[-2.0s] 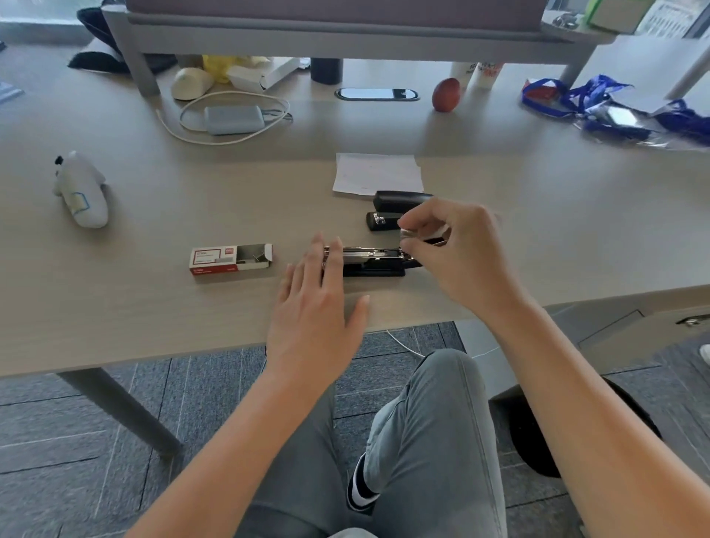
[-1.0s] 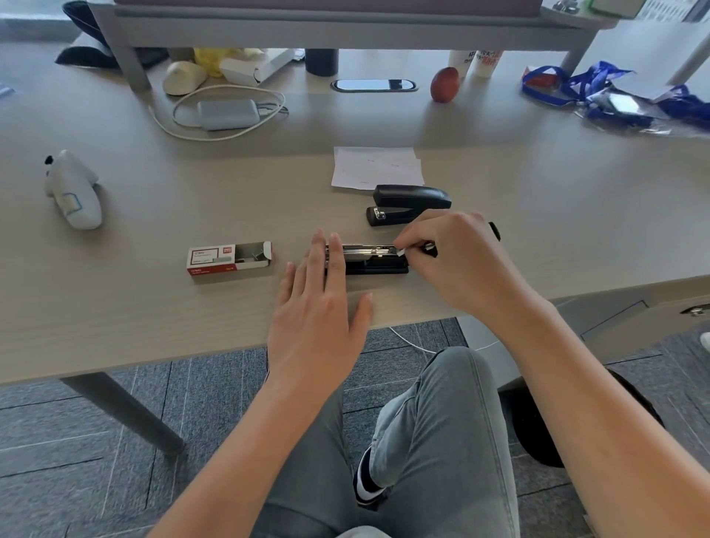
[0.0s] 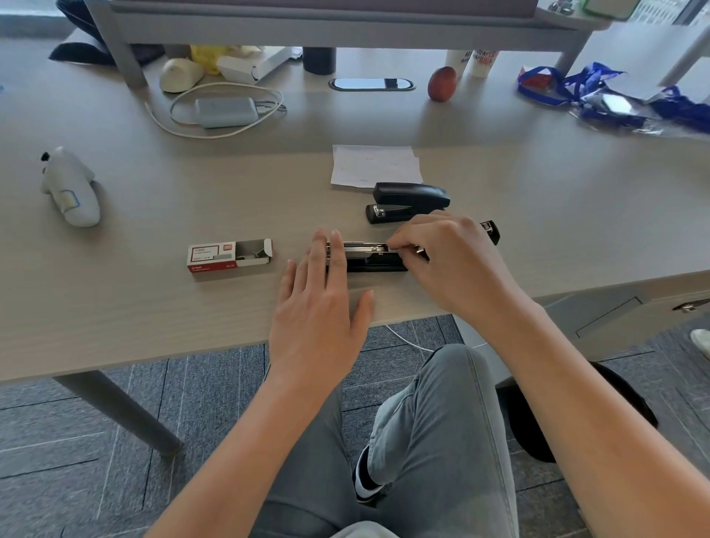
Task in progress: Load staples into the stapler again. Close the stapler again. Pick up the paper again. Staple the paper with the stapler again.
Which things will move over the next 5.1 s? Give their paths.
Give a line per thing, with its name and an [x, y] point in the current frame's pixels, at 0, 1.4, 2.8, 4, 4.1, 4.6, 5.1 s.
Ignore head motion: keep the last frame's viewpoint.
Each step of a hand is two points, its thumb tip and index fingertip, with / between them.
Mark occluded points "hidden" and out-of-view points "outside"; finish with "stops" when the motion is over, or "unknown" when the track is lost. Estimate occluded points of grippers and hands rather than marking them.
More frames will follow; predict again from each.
black stapler: [375, 257] [362, 258] [368, 245] [406, 227] [405, 228] [407, 231] [443, 249]
white sheet of paper: [376, 165] [376, 165] [376, 165] [376, 165] [381, 164] [387, 140] [397, 157]
left hand: [367, 289]/[330, 235] [354, 298]/[316, 256] [354, 298]/[324, 230] [362, 180]/[365, 168] [359, 177]/[357, 178] [350, 139]/[346, 145] [359, 159]/[371, 148]
right hand: [408, 250]/[391, 245] [380, 261]/[341, 241] [372, 256]/[368, 222] [410, 242]/[410, 221] [409, 242]/[410, 222] [400, 244]/[417, 234] [454, 223]/[437, 264]

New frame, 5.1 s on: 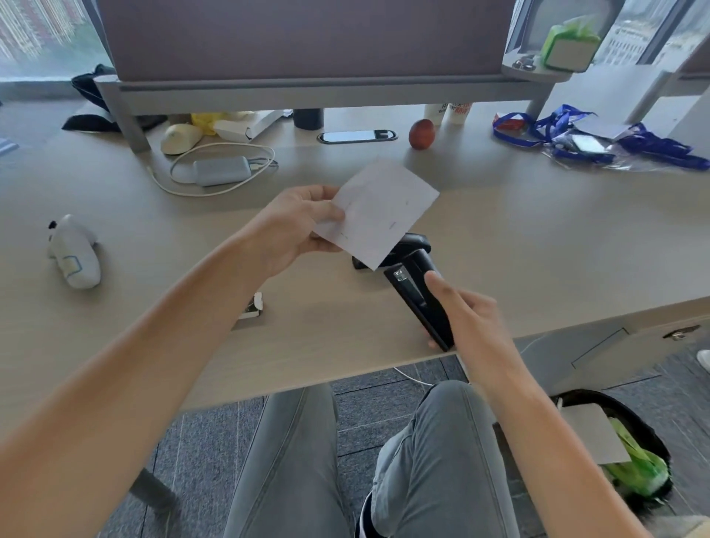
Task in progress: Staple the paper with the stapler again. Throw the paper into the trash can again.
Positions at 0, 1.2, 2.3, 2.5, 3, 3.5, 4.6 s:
black stapler: [423, 297] [437, 318] [427, 318] [421, 319] [404, 317] [391, 284] [403, 296]
white sheet of paper: [376, 212] [387, 262] [383, 266] [379, 268] [334, 254] [340, 242] [366, 262]
left hand: [340, 217]/[352, 205] [350, 252]/[372, 238] [359, 290]/[371, 282] [356, 292]/[365, 283] [311, 275]/[320, 264] [298, 261]/[282, 243] [317, 253]/[327, 265]
right hand: [430, 274]/[419, 311] [436, 287]/[410, 306] [422, 286]/[410, 301] [417, 285]/[406, 300] [388, 311]/[397, 309] [386, 286]/[400, 234] [426, 243]/[423, 249]

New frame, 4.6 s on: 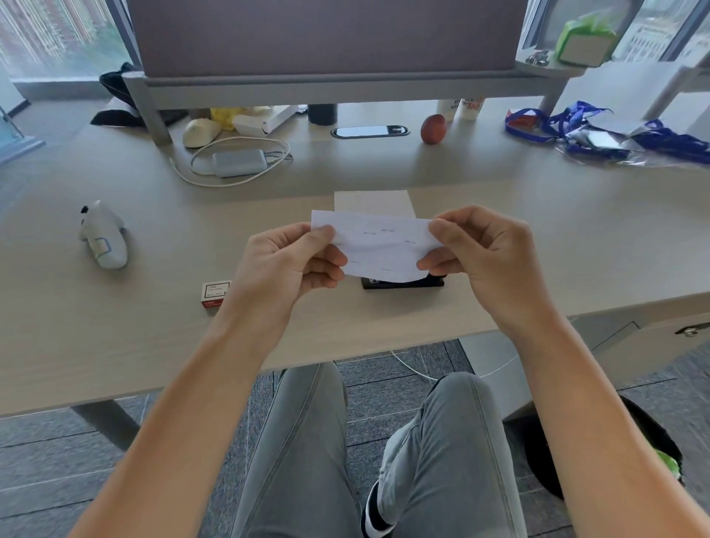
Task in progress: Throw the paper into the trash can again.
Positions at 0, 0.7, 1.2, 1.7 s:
white sheet of paper: [376, 244] [450, 263] outside outside
left hand: [331, 234]/[340, 245] [393, 232]/[411, 255] [660, 366]/[662, 327] outside
right hand: [434, 226]/[432, 231] [514, 250]/[502, 262] outside outside

